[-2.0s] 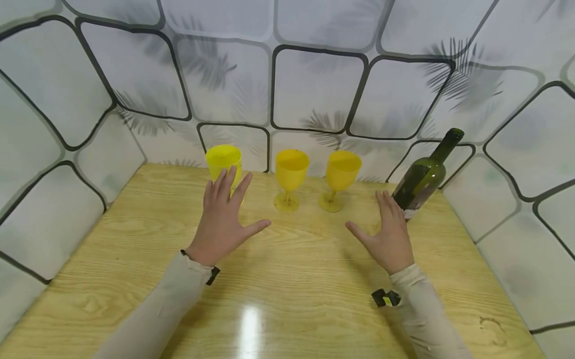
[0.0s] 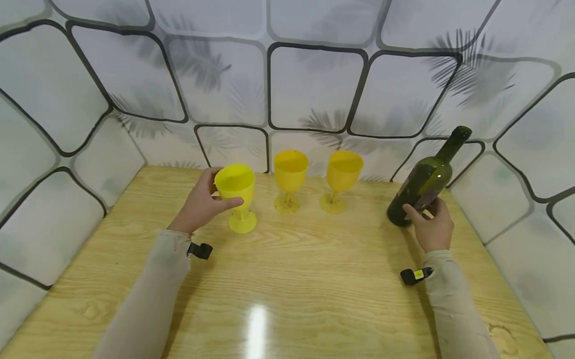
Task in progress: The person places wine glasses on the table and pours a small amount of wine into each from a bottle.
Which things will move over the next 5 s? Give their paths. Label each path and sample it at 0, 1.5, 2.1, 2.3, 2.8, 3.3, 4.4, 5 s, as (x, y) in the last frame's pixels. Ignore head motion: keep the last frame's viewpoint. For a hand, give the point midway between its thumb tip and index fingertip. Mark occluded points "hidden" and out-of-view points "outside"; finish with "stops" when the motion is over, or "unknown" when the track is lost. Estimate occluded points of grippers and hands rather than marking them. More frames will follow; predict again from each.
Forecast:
bright yellow plastic goblet: (238, 194) (260, 216) (263, 219) (264, 218) (265, 219) (267, 220) stops
dark green wine bottle: (425, 182) (423, 190) (422, 190) (421, 193) (408, 200) (398, 204) (382, 216) (375, 220)
left hand: (237, 184) (267, 210) (272, 211) (273, 212) (274, 213) (276, 210) (276, 214) (274, 206)
right hand: (416, 198) (412, 204) (412, 199) (411, 201) (396, 201) (385, 208) (368, 225) (363, 232)

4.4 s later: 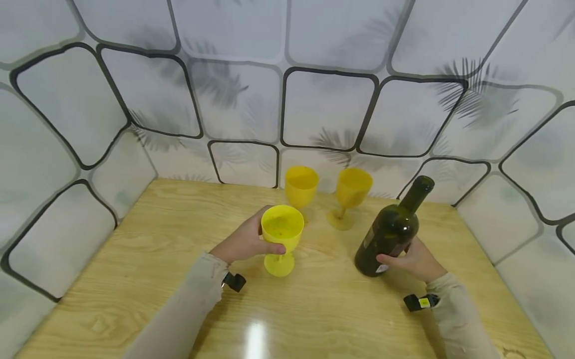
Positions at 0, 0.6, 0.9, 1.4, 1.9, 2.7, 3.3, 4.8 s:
dark green wine bottle: (392, 232) (385, 236) (384, 236) (386, 236) (384, 235) (384, 236) (383, 236) (373, 225)
right hand: (378, 241) (373, 248) (373, 246) (378, 225) (371, 230) (370, 228) (372, 230) (365, 225)

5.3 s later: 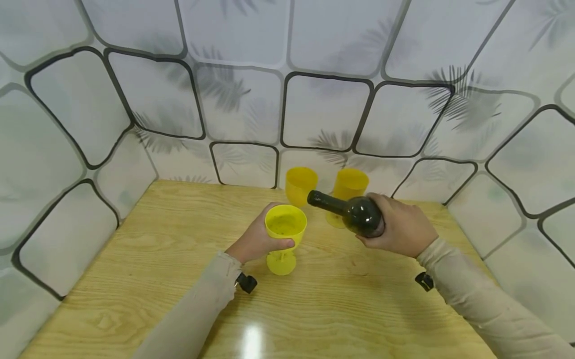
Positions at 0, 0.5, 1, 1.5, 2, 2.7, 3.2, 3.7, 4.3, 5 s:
dark green wine bottle: (369, 217) (371, 215) (368, 212) (364, 209) stops

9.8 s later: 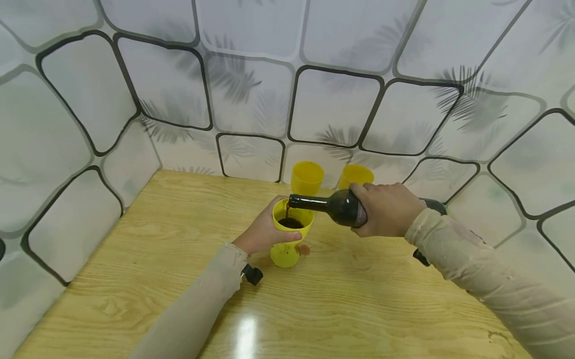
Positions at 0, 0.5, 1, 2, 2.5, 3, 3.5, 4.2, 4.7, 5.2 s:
bright yellow plastic goblet: (291, 229) (299, 229) (308, 229) stops
dark green wine bottle: (361, 209) (366, 209) (375, 211) (377, 214) (377, 211) (377, 211) (377, 212) (375, 214) (367, 218) (361, 215)
left hand: (299, 218) (307, 216) (316, 214) stops
right hand: (354, 214) (359, 215) (368, 217) (371, 220) (369, 218) (370, 217) (370, 217) (368, 219) (361, 221) (352, 215)

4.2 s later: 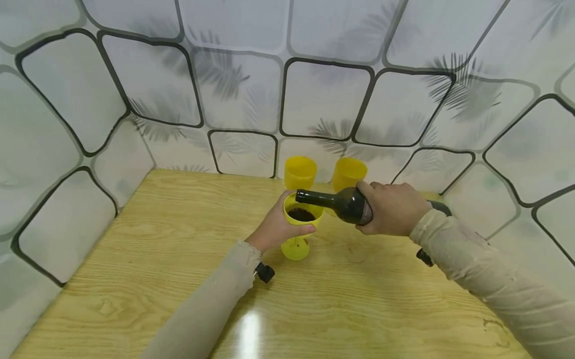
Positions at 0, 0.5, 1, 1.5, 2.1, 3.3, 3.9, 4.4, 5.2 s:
bright yellow plastic goblet: (301, 223) (301, 223) (301, 223) (301, 223) (300, 223) (284, 210) (257, 186) (250, 177) (251, 177)
dark green wine bottle: (367, 207) (360, 212) (354, 208) (374, 208) (393, 206) (398, 207) stops
left hand: (309, 209) (310, 209) (310, 210) (309, 210) (309, 211) (291, 196) (260, 171) (249, 162) (260, 179)
right hand: (360, 213) (353, 215) (344, 209) (367, 203) (387, 203) (392, 204) stops

